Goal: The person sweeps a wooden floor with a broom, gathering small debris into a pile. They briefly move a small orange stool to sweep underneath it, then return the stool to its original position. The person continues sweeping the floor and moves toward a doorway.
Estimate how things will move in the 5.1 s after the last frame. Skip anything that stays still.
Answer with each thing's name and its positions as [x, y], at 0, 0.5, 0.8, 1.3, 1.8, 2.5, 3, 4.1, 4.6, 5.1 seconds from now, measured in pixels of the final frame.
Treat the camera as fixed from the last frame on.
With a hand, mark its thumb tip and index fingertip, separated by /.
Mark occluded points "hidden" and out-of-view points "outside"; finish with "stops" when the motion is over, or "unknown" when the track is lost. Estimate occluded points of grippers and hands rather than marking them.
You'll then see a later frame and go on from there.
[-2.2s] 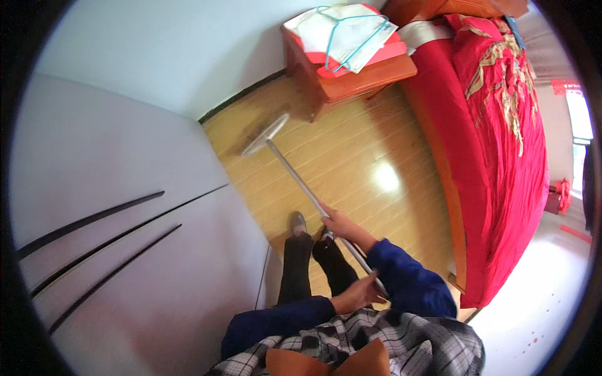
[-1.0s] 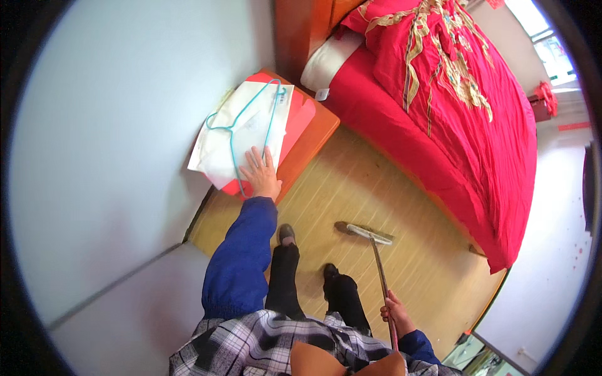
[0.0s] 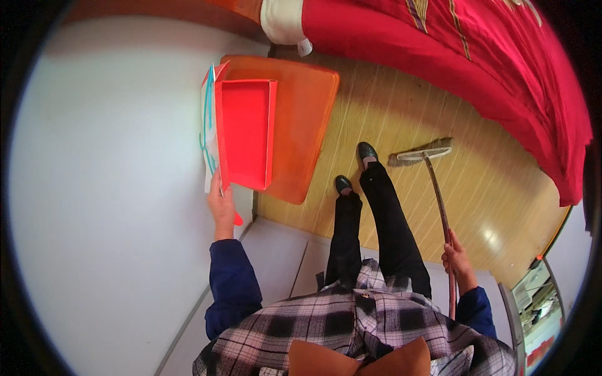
broom with metal handle: [441, 207] [441, 200] [443, 199] [445, 175] [442, 150] [358, 92] [382, 101] [389, 124] [394, 109] [353, 116]
small orange wooden stool: [296, 127] [296, 127] [296, 127] [312, 128] [321, 152] [323, 172] [323, 173] [319, 173] [323, 173] [314, 175]
red cardboard box: [243, 133] [272, 106] [281, 170] stops
cream flat bag with clear plastic sleeve: [212, 132] [231, 130] [251, 191] stops
turquoise clothes hanger: [209, 122] [233, 137] [252, 196] stops
left hand: [230, 186]/[223, 164] [287, 162]/[263, 145] [261, 210]/[261, 208] [269, 187]/[271, 183] [272, 210]/[274, 205] [278, 244]/[283, 239] [299, 258]/[295, 258] [304, 248]/[300, 244] [298, 252]/[294, 252] [292, 248]/[288, 248]
right hand: [446, 245]/[450, 230] [447, 245]/[452, 230] [449, 248]/[450, 246] [456, 224]/[453, 217] [453, 203]/[450, 194] [373, 109]/[371, 99] [421, 134]/[412, 114] [424, 171]/[418, 154] [429, 150]/[423, 133] [404, 152]/[393, 137]

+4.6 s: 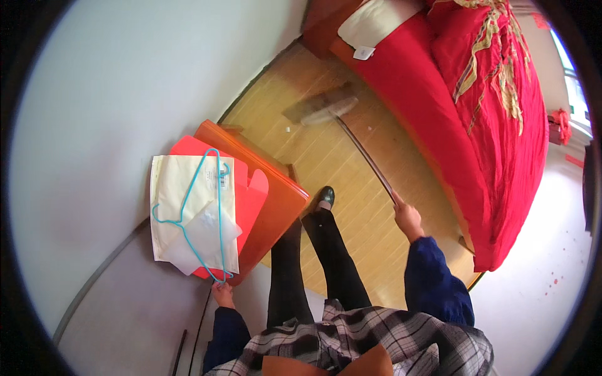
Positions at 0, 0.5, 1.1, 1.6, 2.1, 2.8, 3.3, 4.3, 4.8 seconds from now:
broom with metal handle: [365, 156] [337, 150] [397, 187] [408, 204] [449, 224] [452, 154] [472, 147] stops
small orange wooden stool: [275, 202] [265, 203] [266, 200] [264, 196] [269, 194] [269, 198] [285, 193] [337, 119] [355, 91]
left hand: [226, 281]/[221, 280] [222, 278]/[214, 275] [220, 276]/[217, 272] [218, 276]/[216, 273] [225, 268]/[215, 262] [223, 281]/[218, 276] [195, 276]/[201, 267] [217, 184]/[220, 179] [220, 159]/[229, 156]
right hand: [395, 208]/[394, 191] [375, 206]/[368, 188] [424, 250]/[424, 235] [421, 257]/[423, 243] [450, 238]/[446, 234] [481, 133]/[477, 131] [316, 137]/[311, 142] [326, 32]/[323, 45] [373, 32]/[360, 34]

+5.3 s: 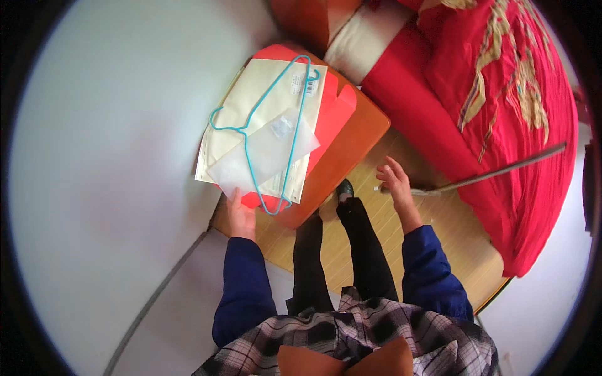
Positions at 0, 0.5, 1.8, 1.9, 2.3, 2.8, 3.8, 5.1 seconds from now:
broom with metal handle: [480, 178] [480, 178] [480, 238] [474, 273] [400, 328] [396, 317] [437, 335] [468, 326]
red cardboard box: [331, 118] [332, 126] [322, 132] stops
left hand: [237, 188]/[236, 180] [239, 184]/[242, 176] [323, 270]/[325, 261] [351, 277]/[355, 261] [404, 310]/[409, 305] [381, 278]/[387, 279] [415, 305]/[423, 306] [448, 309]/[451, 311]
right hand: [385, 165]/[386, 157] [304, 168]/[310, 148] [484, 219]/[483, 223] [485, 262]/[479, 266] [402, 341]/[400, 339] [413, 362]/[405, 363] outside/[428, 372] [464, 347]/[460, 347]

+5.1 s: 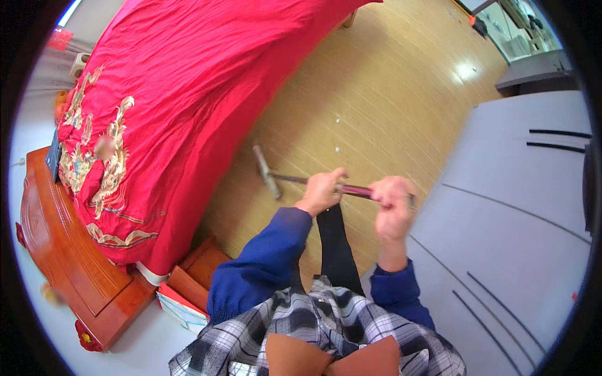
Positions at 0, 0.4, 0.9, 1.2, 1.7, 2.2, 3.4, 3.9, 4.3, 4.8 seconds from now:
broom with metal handle: [329, 186] [392, 134] [375, 127] [424, 120] [406, 195] [362, 179] [461, 175] [438, 138] [472, 73] [466, 94]
left hand: [338, 187]/[346, 177] [392, 147]/[397, 140] [364, 142]/[374, 134] [415, 140]/[421, 128] [401, 212]/[441, 192] [398, 140]/[386, 142] [479, 184]/[480, 166] [479, 91]/[460, 83] [491, 54]/[476, 39] [483, 60]/[477, 49]
right hand: [400, 180]/[390, 197] [453, 135]/[447, 150] [433, 126]/[427, 138] [467, 127]/[461, 136] [391, 183]/[404, 187] [347, 147]/[344, 157] [437, 139]/[435, 145] [409, 102]/[406, 108] [438, 56]/[438, 64] [433, 72]/[435, 76]

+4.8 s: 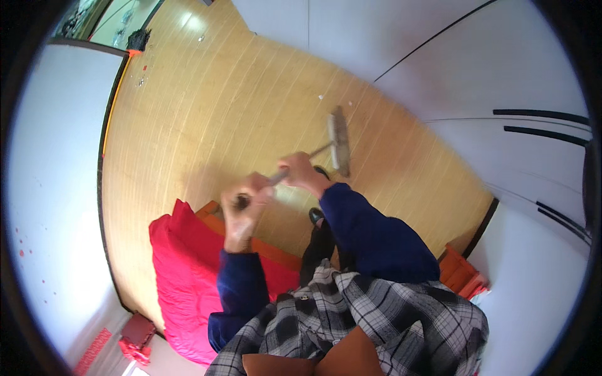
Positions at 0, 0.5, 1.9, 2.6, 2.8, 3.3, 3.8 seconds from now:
broom with metal handle: [310, 156] [321, 99] [166, 116] [163, 69] [156, 49] [154, 57] [123, 34]
left hand: [270, 187]/[256, 203] [286, 135]/[267, 149] [130, 147]/[126, 158] [116, 67]/[111, 82] [127, 56]/[119, 67] [112, 58]/[106, 71] [89, 49]/[84, 56]
right hand: [279, 178]/[282, 172] [292, 141]/[298, 138] [165, 132]/[171, 132] [156, 92]/[159, 91] [153, 77]/[159, 76] [154, 81]/[157, 80] [130, 61]/[134, 58]

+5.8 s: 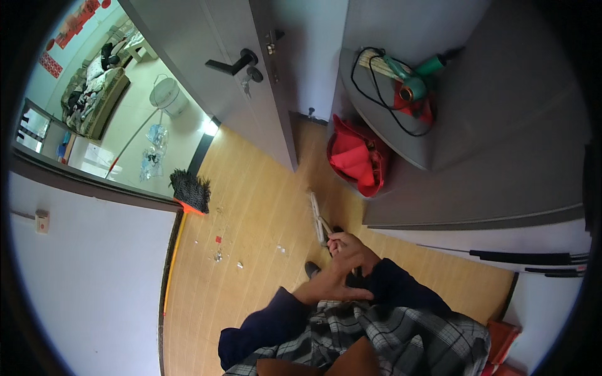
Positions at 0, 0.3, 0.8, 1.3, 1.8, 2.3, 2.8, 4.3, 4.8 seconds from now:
broom with metal handle: [327, 230] [344, 204] [337, 148] [310, 156] [280, 124] [268, 96] [268, 90] [289, 109] [276, 99]
gray door with black handle: [226, 70] [226, 70] [190, 82] [142, 121] [132, 128] [142, 133] [141, 129] [144, 134] [146, 133]
left hand: [368, 289]/[367, 266] [302, 88]/[258, 57] [256, 37]/[213, 17] [149, 115]/[119, 121] [81, 166]/[82, 172] [68, 175]/[74, 185] [68, 170]/[74, 179] [72, 159]/[74, 179] [70, 163]/[72, 180]
right hand: [340, 241]/[333, 235] [343, 212]/[347, 215] [338, 160]/[337, 159] [316, 172]/[315, 162] [303, 139]/[297, 128] [287, 96]/[282, 96] [287, 90]/[283, 90] [301, 110]/[300, 110] [287, 102]/[285, 102]

